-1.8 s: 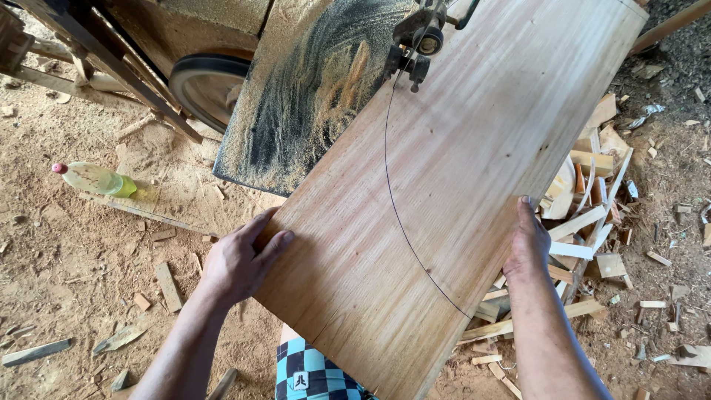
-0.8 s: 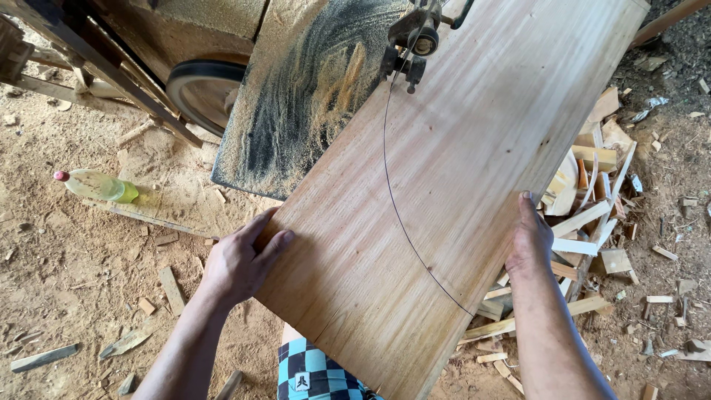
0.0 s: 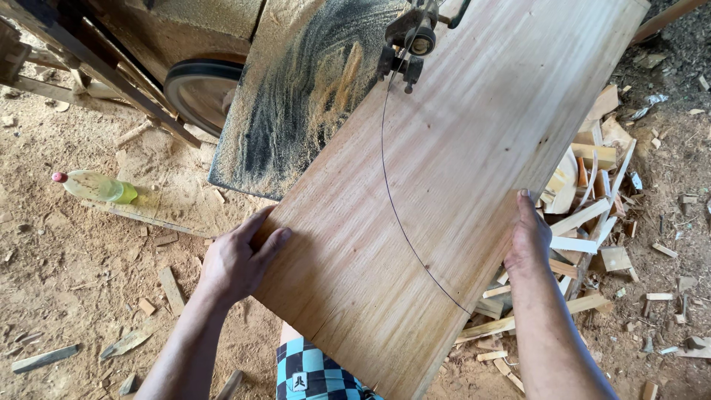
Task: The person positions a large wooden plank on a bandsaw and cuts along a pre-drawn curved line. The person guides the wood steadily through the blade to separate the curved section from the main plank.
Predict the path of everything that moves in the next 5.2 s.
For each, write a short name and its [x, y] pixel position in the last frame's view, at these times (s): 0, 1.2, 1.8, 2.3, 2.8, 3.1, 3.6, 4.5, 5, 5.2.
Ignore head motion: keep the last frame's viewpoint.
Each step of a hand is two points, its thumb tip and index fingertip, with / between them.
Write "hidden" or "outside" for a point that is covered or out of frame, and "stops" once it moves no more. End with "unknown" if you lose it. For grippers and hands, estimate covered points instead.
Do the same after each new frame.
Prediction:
left hand: [287, 234]/[270, 206] [288, 236]/[272, 208] [288, 234]/[271, 206] [287, 232]/[270, 203] [287, 230]/[270, 202] [277, 227]/[259, 209] [243, 249]/[240, 244] [240, 237]/[235, 234] stops
right hand: [525, 191]/[517, 197] [524, 186]/[514, 189] [523, 183]/[512, 191] [524, 185]/[515, 190] [524, 186]/[517, 193] [523, 183]/[519, 186] [529, 161]/[521, 168] [530, 159]/[521, 167] [528, 160]/[524, 171] [528, 160]/[524, 172]

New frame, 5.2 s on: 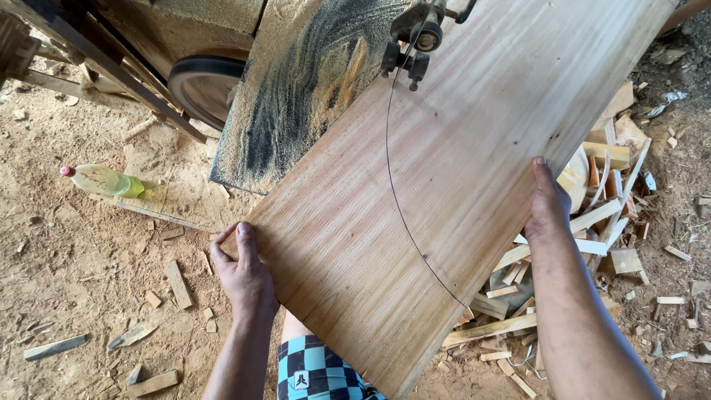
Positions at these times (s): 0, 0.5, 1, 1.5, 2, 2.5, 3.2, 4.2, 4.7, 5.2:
left hand: [242, 230]/[238, 228] [242, 228]/[239, 225] [242, 224]/[238, 222] [241, 222]/[236, 220] [240, 218]/[235, 216] [240, 215]/[234, 213] [239, 211]/[236, 211] [238, 204]/[234, 204] stops

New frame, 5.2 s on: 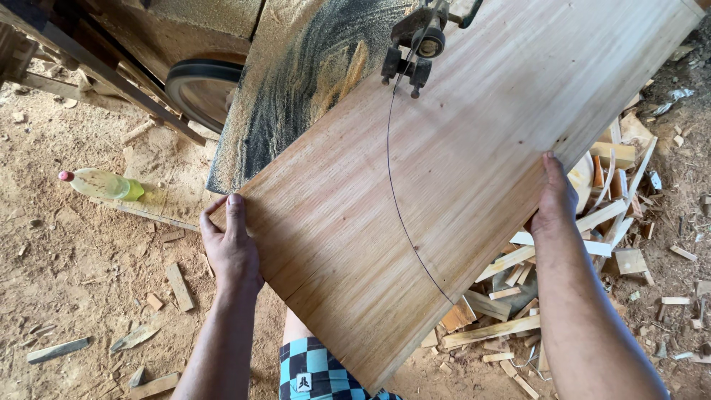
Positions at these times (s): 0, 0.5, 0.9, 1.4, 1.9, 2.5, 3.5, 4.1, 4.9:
left hand: [235, 201]/[230, 200] [257, 224]/[212, 218] [258, 222]/[215, 216] [257, 222]/[216, 214] [258, 219]/[217, 212] [258, 215]/[215, 208] [257, 211]/[213, 205] [256, 207]/[212, 198] [256, 199]/[210, 191]

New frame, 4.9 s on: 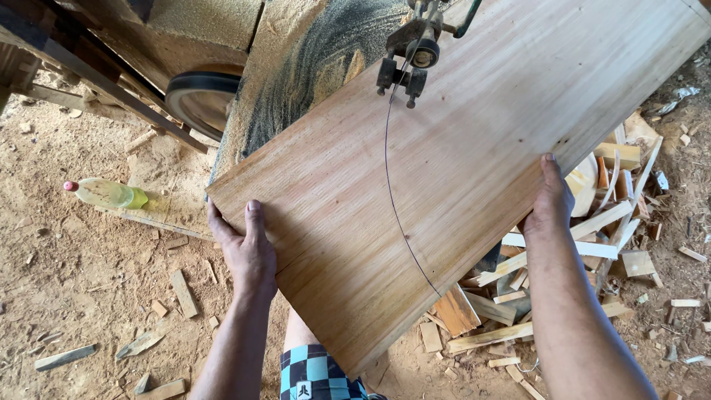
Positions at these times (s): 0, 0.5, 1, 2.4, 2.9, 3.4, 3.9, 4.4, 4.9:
left hand: [254, 205]/[210, 196] [257, 201]/[206, 194] [256, 201]/[209, 189] [255, 191]/[208, 186] [258, 188]/[212, 184] [257, 185]/[208, 181] stops

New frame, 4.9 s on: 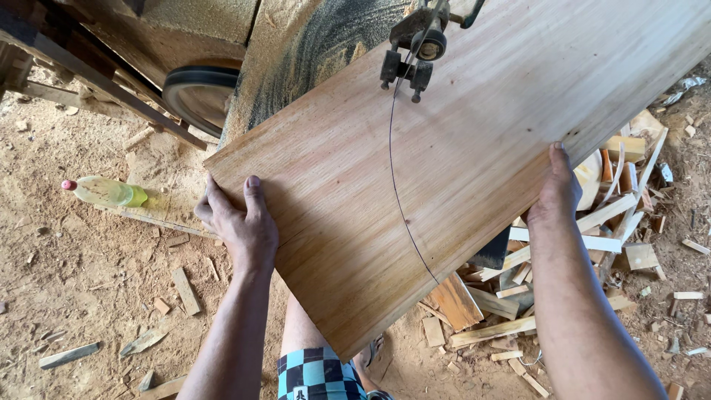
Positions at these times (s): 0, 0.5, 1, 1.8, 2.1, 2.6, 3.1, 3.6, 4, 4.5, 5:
large wooden plank with a curved line: [477, 147] [477, 148] [475, 149] [476, 150] [477, 151] [473, 149] [465, 142] [467, 135] stops
left hand: [253, 179]/[207, 175] [253, 177]/[207, 175] [253, 177]/[207, 173] [252, 173]/[205, 167] [252, 172]/[206, 165] [252, 169]/[206, 164] [264, 189]/[218, 176] [273, 216]/[229, 205] [273, 216]/[229, 204] stops
right hand: [554, 145]/[547, 152] [555, 145]/[548, 152] [554, 145]/[546, 150] [556, 146]/[548, 150] [557, 147]/[547, 150] [548, 148]/[541, 156] [537, 138]/[526, 141] [556, 113]/[546, 116] [569, 107]/[562, 113] [569, 110]/[564, 119] [572, 111]/[566, 122]

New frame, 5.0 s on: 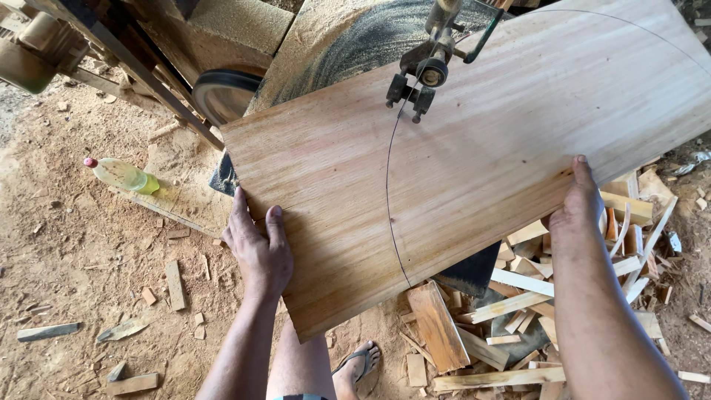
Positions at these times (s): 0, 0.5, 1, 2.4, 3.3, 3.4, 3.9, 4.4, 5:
left hand: [274, 210]/[235, 192] [273, 210]/[236, 189] [273, 208]/[235, 186] [274, 200]/[236, 178] [274, 194]/[236, 172] [274, 193]/[236, 171] [273, 190]/[236, 169] stops
right hand: [577, 157]/[571, 168] [575, 160]/[572, 175] [578, 159]/[572, 170] [580, 163]/[575, 177] [581, 164]/[576, 182] [581, 165]/[576, 182] [583, 164]/[577, 180] [586, 163]/[579, 177] [587, 163]/[582, 177]

